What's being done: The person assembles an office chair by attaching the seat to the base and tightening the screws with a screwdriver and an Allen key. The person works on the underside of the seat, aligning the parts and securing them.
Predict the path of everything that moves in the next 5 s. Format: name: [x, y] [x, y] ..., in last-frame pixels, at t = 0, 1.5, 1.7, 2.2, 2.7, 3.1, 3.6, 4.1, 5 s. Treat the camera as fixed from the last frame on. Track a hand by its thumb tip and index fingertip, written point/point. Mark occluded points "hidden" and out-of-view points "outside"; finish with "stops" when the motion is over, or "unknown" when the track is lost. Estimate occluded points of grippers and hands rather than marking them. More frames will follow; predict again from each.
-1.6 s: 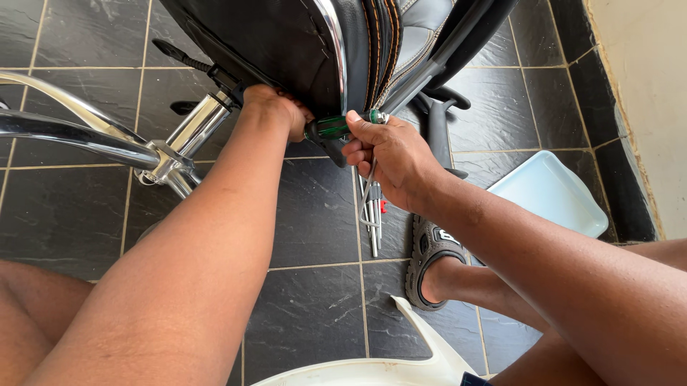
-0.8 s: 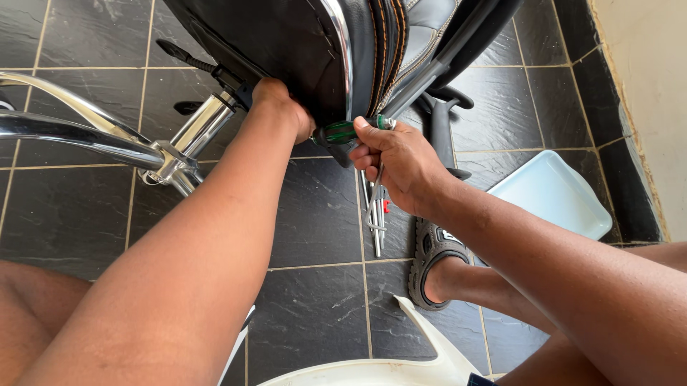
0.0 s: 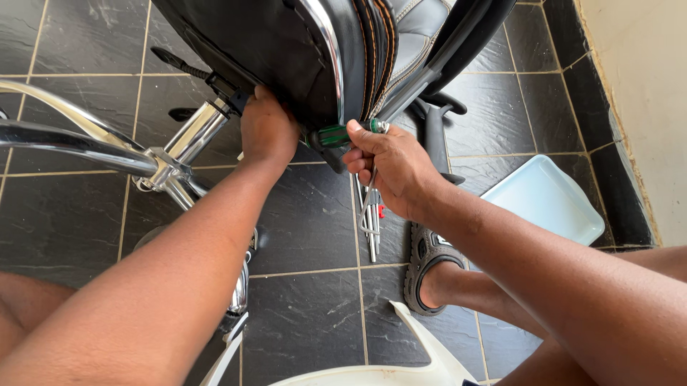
green-handled screwdriver: [339, 135] [314, 155] [309, 146] [338, 117] [383, 103] [385, 129] [379, 135] [375, 138] [370, 145]
long silver Allen key: [368, 195] [354, 203] [344, 200] [332, 176] [237, 88] [268, 131] [271, 133] [272, 132] [266, 131]
left hand: [284, 107]/[271, 99] [302, 125]/[315, 151] [240, 113]/[309, 143] [320, 192]/[324, 198] [231, 123]/[242, 111] [263, 165]/[269, 153] [259, 168]/[261, 156] [259, 164]/[257, 157] [246, 150]/[250, 145]
right hand: [352, 119]/[358, 140] [332, 129]/[338, 151] [337, 125]/[337, 139] [376, 104]/[365, 122] [427, 76]/[412, 99] [427, 110]/[416, 126] [413, 113]/[402, 126] [410, 114]/[398, 127] [403, 121]/[394, 133]

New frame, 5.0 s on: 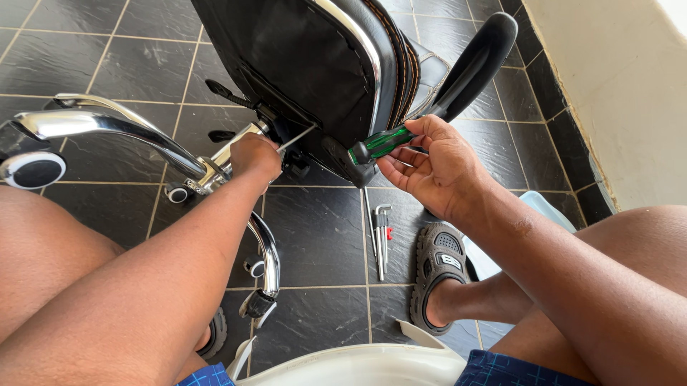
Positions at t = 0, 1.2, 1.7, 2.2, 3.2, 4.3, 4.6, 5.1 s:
green-handled screwdriver: [384, 143] [374, 150] [373, 151] [366, 152] stops
left hand: [272, 157]/[275, 153] [277, 166]/[270, 169] [272, 162]/[279, 173] [258, 157]/[264, 157] [273, 157]/[263, 166] [254, 146]/[263, 154] [256, 159]/[266, 157] [268, 161]/[261, 163]
right hand: [411, 124]/[403, 134] [396, 129]/[389, 137] [396, 130]/[389, 138] [388, 132]/[381, 139] stops

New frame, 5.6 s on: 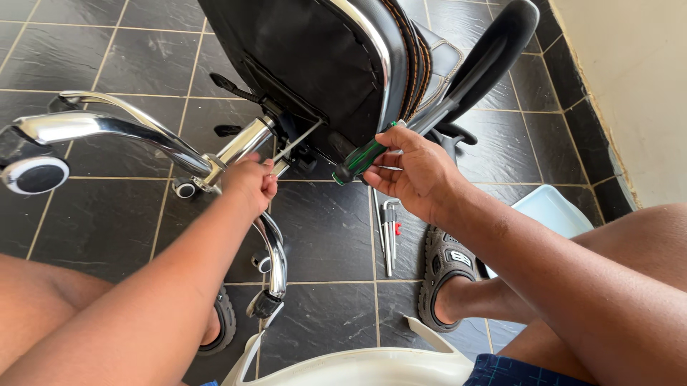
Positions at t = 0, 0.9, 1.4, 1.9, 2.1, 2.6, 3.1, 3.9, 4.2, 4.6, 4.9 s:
long silver Allen key: [292, 145] [288, 146] [288, 117] [287, 147] [292, 151] [293, 151] [295, 150] [292, 148] [293, 149] [286, 144] [289, 142]
left hand: [269, 159]/[263, 155] [263, 148]/[257, 139] [269, 137]/[274, 136] [264, 162]/[263, 159] [271, 163]/[267, 161] [273, 163]/[273, 164] [277, 161]/[275, 162] [271, 152]/[267, 156] [281, 167]/[259, 158] [272, 162]/[264, 170] [268, 155]/[266, 144]

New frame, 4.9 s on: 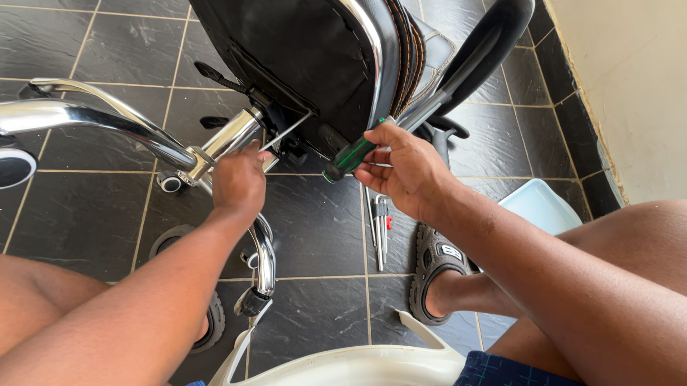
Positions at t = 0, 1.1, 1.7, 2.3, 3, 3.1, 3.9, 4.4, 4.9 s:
green-handled screwdriver: [354, 153] [353, 154] [353, 157] [356, 177] [327, 159] [322, 153] [319, 155] [320, 157] [323, 158]
left hand: [260, 149]/[258, 138] [257, 146]/[259, 151] [258, 163]/[250, 161] [259, 150]/[255, 158] [253, 158]/[264, 165] [257, 159]/[266, 163] [262, 153]/[261, 154] [262, 161]/[271, 163] [264, 148]/[274, 159]
right hand: [372, 132]/[367, 144] [370, 133]/[365, 144] [368, 135]/[363, 146] [362, 152]/[355, 158] [321, 121]/[319, 128] [322, 115]/[320, 121] [328, 116]/[325, 119] [315, 120]/[314, 123] [315, 121]/[319, 121]

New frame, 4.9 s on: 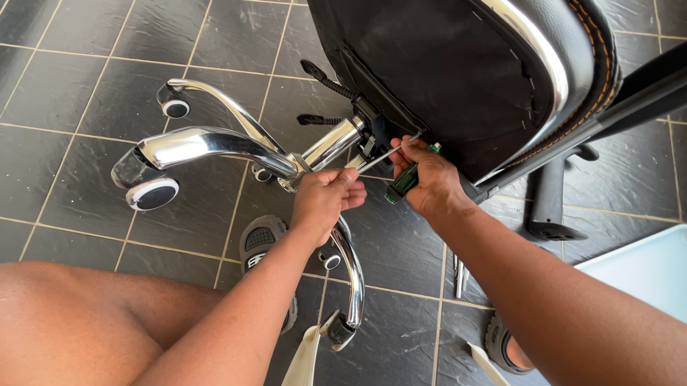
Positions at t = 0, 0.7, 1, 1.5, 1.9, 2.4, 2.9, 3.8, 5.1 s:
left hand: [351, 165]/[357, 175] [359, 176]/[358, 159] [356, 165]/[357, 168] [357, 181]/[357, 167] [343, 176]/[346, 178] [365, 189]/[351, 186] [365, 179]/[350, 181] [349, 177]/[348, 184] [359, 185]/[359, 181]
right hand: [405, 139]/[408, 139] [395, 141]/[399, 144] [396, 141]/[403, 147] [394, 140]/[395, 145] [396, 140]/[402, 148] [397, 139]/[399, 146] [400, 136]/[397, 145] [398, 135]/[392, 144] [388, 147]/[390, 152]

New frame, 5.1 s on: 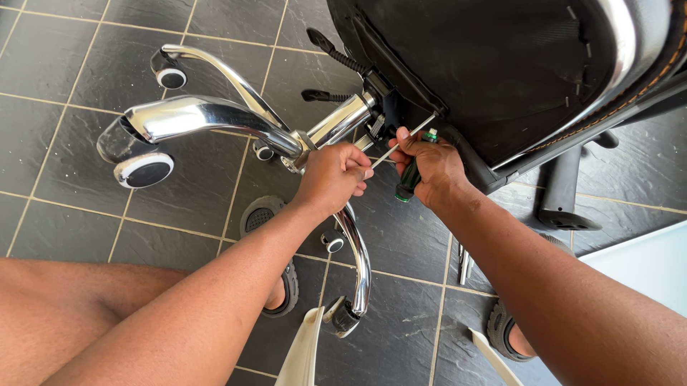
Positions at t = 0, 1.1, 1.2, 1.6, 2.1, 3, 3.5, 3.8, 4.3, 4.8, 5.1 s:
green-handled screwdriver: [411, 174] [408, 166] [410, 168] [411, 170] [411, 170] [417, 166] [407, 166] [389, 174] [374, 172] [373, 180] [373, 181]
left hand: [369, 169]/[368, 165] [362, 160]/[351, 158] [372, 171]/[359, 159] [372, 176]/[361, 168] [371, 171]/[364, 177] [373, 167]/[369, 172] [361, 148]/[355, 152] [360, 162]/[365, 161] [367, 166]/[368, 167] stops
right hand: [400, 130]/[402, 135] [402, 120]/[399, 131] [404, 117]/[400, 130] [405, 122]/[402, 136] [403, 126]/[402, 137] [406, 130]/[408, 140] [396, 140]/[393, 144] [373, 190]/[378, 179] [360, 182]/[359, 166] [360, 185]/[361, 175] [360, 187]/[363, 175]

